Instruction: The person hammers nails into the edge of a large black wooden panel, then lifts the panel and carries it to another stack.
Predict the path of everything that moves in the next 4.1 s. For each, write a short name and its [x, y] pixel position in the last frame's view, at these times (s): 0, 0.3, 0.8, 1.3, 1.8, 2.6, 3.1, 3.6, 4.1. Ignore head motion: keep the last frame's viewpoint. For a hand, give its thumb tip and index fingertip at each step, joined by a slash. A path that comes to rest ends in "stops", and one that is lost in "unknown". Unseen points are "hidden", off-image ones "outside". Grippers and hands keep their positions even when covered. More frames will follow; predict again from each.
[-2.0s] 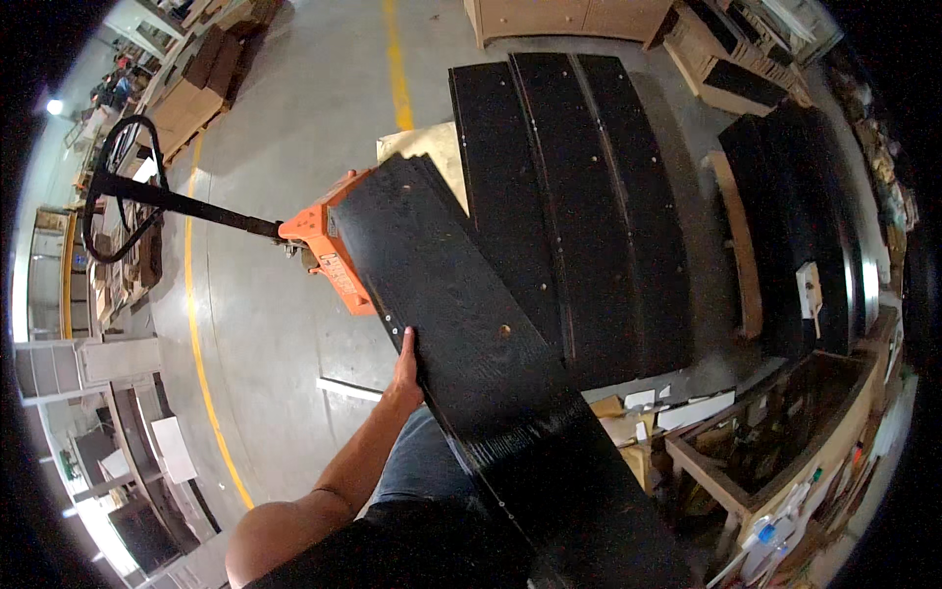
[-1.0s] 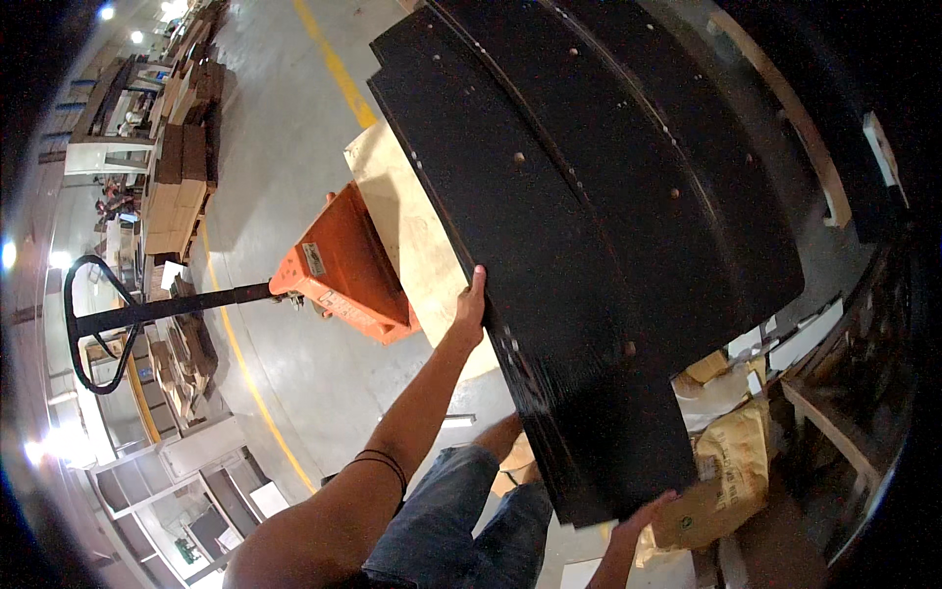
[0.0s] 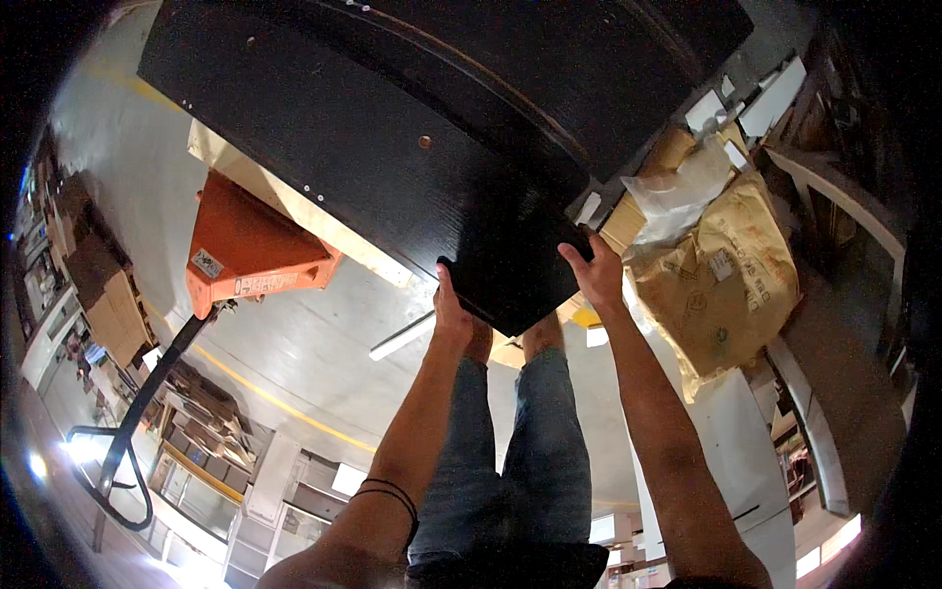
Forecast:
bundle of long black wooden panels: [380, 165] [382, 157] [382, 154] [367, 139] [366, 110] [352, 120] [348, 107] [359, 81] [318, 55]
left hand: [440, 267]/[464, 267] [452, 273]/[466, 280] [469, 287]/[462, 285] [306, 163]/[332, 163] [297, 138]/[324, 132] [273, 121]/[300, 121] [439, 232]/[464, 227] [455, 234]/[457, 234] [369, 355]/[385, 358]
right hand: [562, 245]/[581, 229] [574, 252]/[591, 254] [585, 261]/[582, 260] [599, 260]/[579, 264] [611, 216]/[593, 227] [578, 196]/[569, 207] [575, 199]/[571, 200] [625, 383]/[620, 390] [679, 379]/[682, 358]

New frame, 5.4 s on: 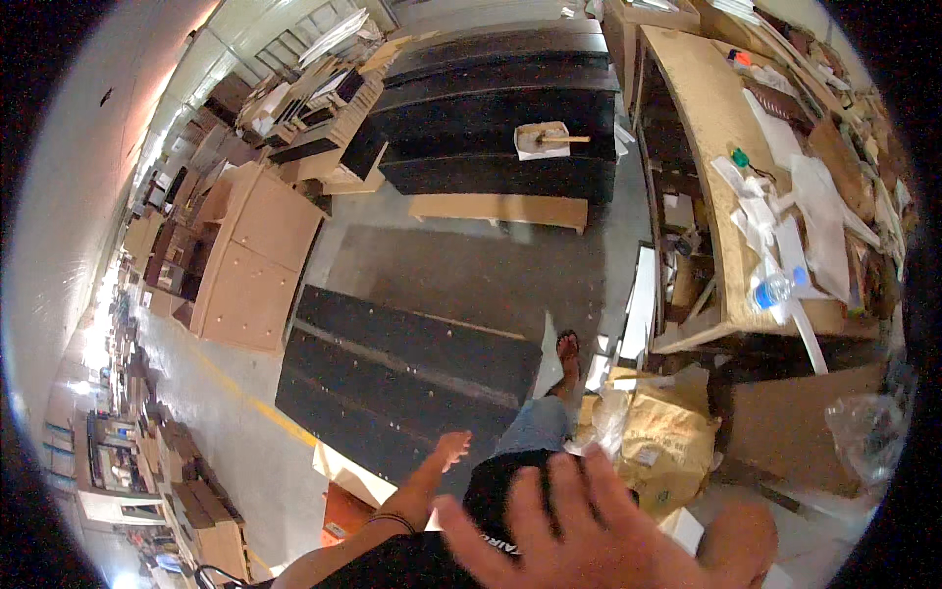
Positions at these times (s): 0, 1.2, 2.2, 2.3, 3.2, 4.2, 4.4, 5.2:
left hand: [462, 430]/[466, 434] [455, 272]/[459, 287] [428, 133]/[434, 147] [428, 124]/[434, 139] [423, 109]/[428, 123] [413, 125]/[418, 139] [423, 130]/[427, 147] [416, 110]/[396, 119]
right hand: [487, 541]/[454, 492] [430, 55]/[416, 56] [587, 128]/[602, 135] [600, 127]/[619, 131] [663, 141]/[660, 131] [640, 136]/[654, 147] [665, 136]/[677, 143] [655, 118]/[676, 132]

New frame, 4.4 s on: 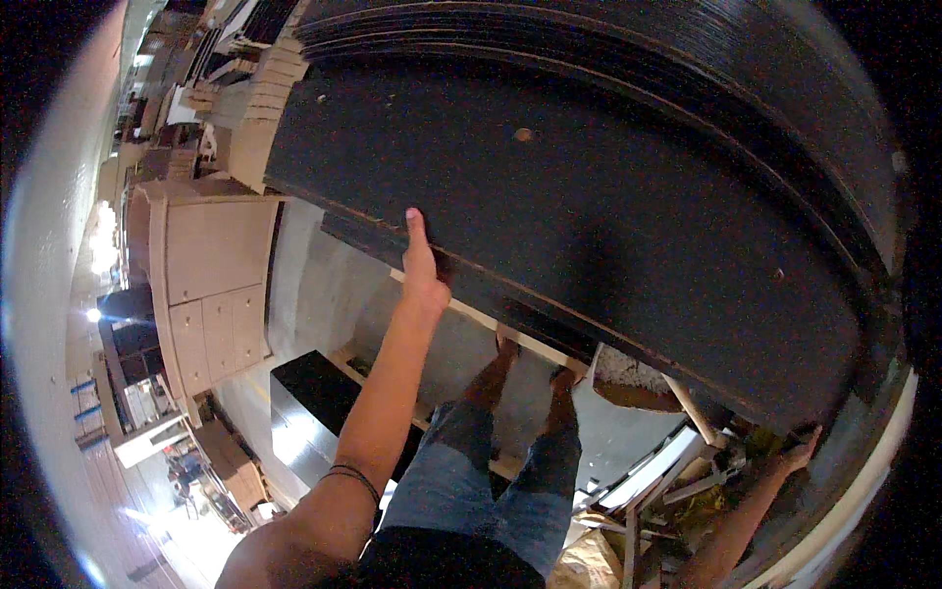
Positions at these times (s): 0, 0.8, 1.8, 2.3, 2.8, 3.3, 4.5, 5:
stack of large black wooden panels: [603, 214] [589, 177] [623, 208] [570, 177] [619, 223] [597, 221] [590, 224] [598, 226]
left hand: [404, 211]/[421, 221] [384, 143]/[338, 150] [373, 140]/[336, 145] [336, 195]/[359, 199] [334, 219]/[358, 199] [324, 203]/[351, 188] [327, 228]/[356, 216] [364, 153]/[327, 142]
right hand: [812, 430]/[816, 425] [835, 382]/[833, 398] [855, 373]/[842, 395] [840, 392]/[843, 383] [821, 435]/[835, 437] [820, 427]/[812, 437] [816, 442]/[828, 437] [843, 397]/[843, 402]

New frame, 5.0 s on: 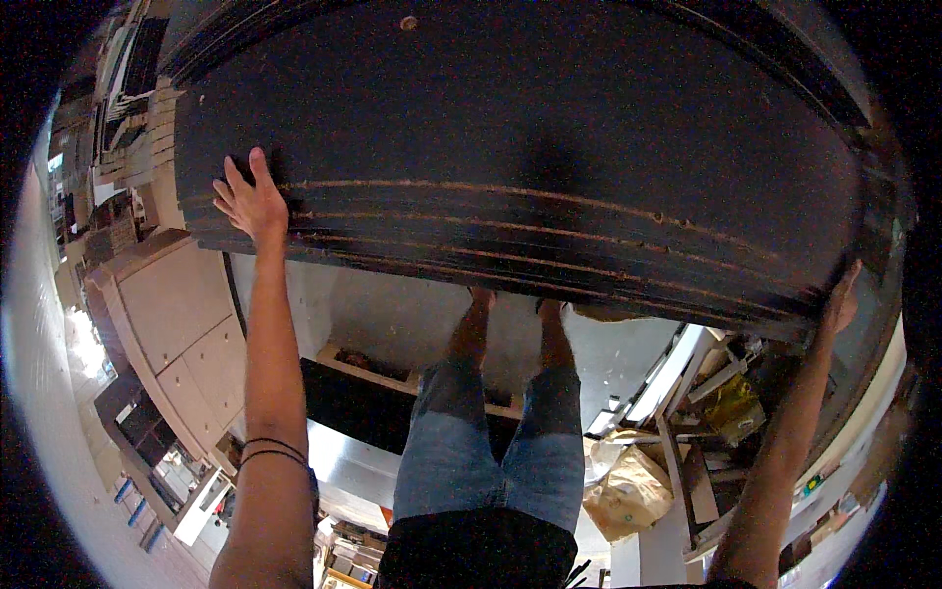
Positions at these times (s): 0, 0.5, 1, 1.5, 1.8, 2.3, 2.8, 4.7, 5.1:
stack of large black wooden panels: [537, 140] [539, 136] [537, 116] stops
claw hammer with wooden handle: hidden hidden hidden hidden hidden [636, 370] [645, 391] [726, 307] [711, 284]
handful of small white-headed nails: hidden hidden hidden hidden hidden hidden hidden [647, 180] [629, 190]
left hand: [257, 152]/[224, 158] [254, 135]/[219, 143] [452, 337]/[449, 328] [609, 284]/[607, 258] [611, 268]/[609, 247] [607, 273]/[606, 257] [606, 294]/[609, 282] [653, 187]/[653, 185] [639, 174]/[647, 169]
right hand: [853, 268]/[853, 274] [850, 264]/[855, 268] [787, 361]/[785, 357] [663, 298]/[677, 281] [667, 325]/[680, 316] [644, 410]/[654, 406] [641, 428]/[638, 433] [693, 373]/[684, 369] [697, 356]/[693, 358]

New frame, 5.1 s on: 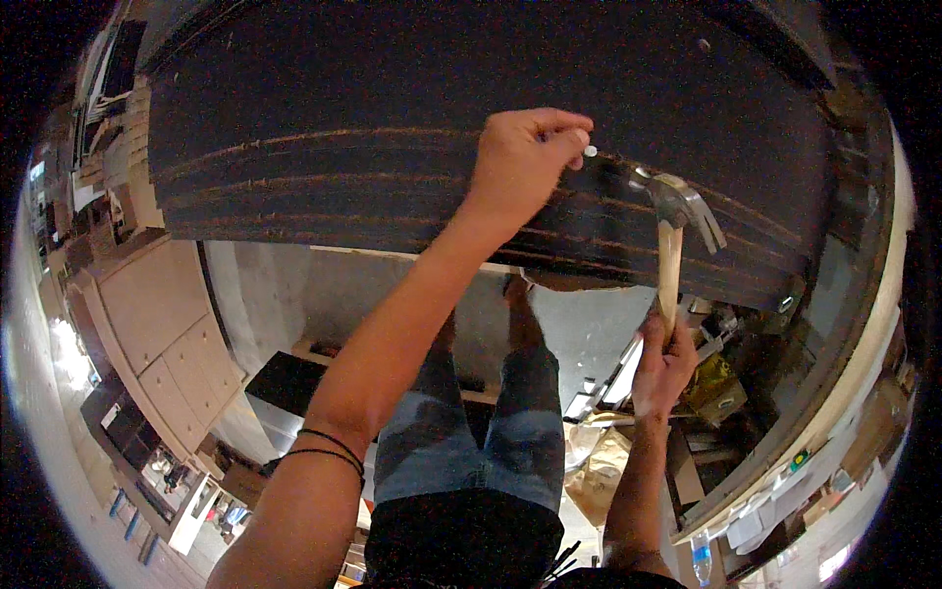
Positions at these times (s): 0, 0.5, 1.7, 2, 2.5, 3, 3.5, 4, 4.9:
claw hammer with wooden handle: [671, 253] [686, 240] [688, 222] [741, 256] [689, 232] [729, 234] [689, 220] [675, 204] [665, 277]
handful of small white-headed nails: [567, 150] [496, 243] [547, 207] [611, 147] [570, 153] [505, 255] [510, 258] [528, 243] [549, 198]
white-headed nail: [590, 150] [622, 160] stops
white-headed nail: hidden hidden [573, 172] [581, 165] [594, 154] stops
left hand: [574, 133]/[584, 130] [491, 176]/[519, 177] [574, 178]/[587, 171] [624, 153]/[620, 153] [598, 145]/[602, 143] [509, 214]/[523, 226] [519, 235]/[535, 231] [538, 201]/[549, 206] [570, 190]/[574, 180]
right hand: [655, 316]/[653, 320] [675, 300]/[672, 298] [676, 282]/[674, 293] [712, 303]/[699, 286] [685, 278]/[687, 272] [681, 264]/[689, 269] [667, 259]/[672, 270] [658, 250]/[667, 259] [651, 315]/[651, 321]

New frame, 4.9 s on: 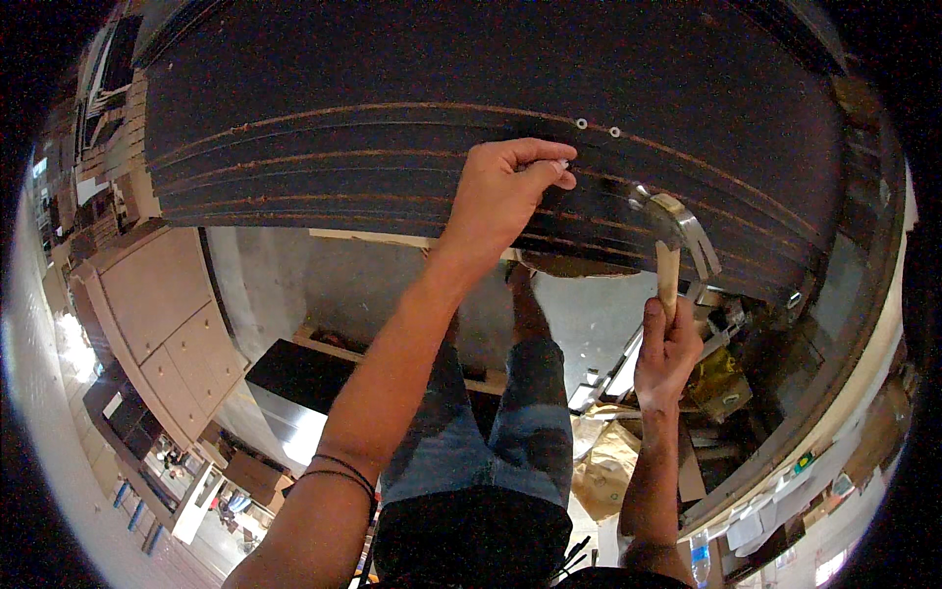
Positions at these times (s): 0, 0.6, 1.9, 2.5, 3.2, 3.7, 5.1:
claw hammer with wooden handle: [668, 262] [656, 254] [655, 249] [669, 264] [675, 259] [706, 269] [647, 219]
handful of small white-headed nails: [542, 174] [557, 159] [516, 251] [557, 195] [588, 169] hidden hidden
white-headed nail: [564, 165] [582, 166] [594, 171] stops
white-headed nail: hidden hidden hidden [557, 177] [568, 172] [576, 169] [573, 162]
left hand: [563, 165]/[569, 156] [577, 162]/[575, 160] [533, 206]/[559, 212] [580, 173]/[591, 168] [602, 171]/[606, 173] [551, 186]/[570, 177] [545, 218]/[556, 212]
right hand: [653, 302]/[654, 309] [642, 297]/[643, 305] [638, 275]/[645, 275] [656, 303]/[654, 316] [660, 301]/[653, 311] [672, 304]/[676, 296] [634, 264]/[643, 278]

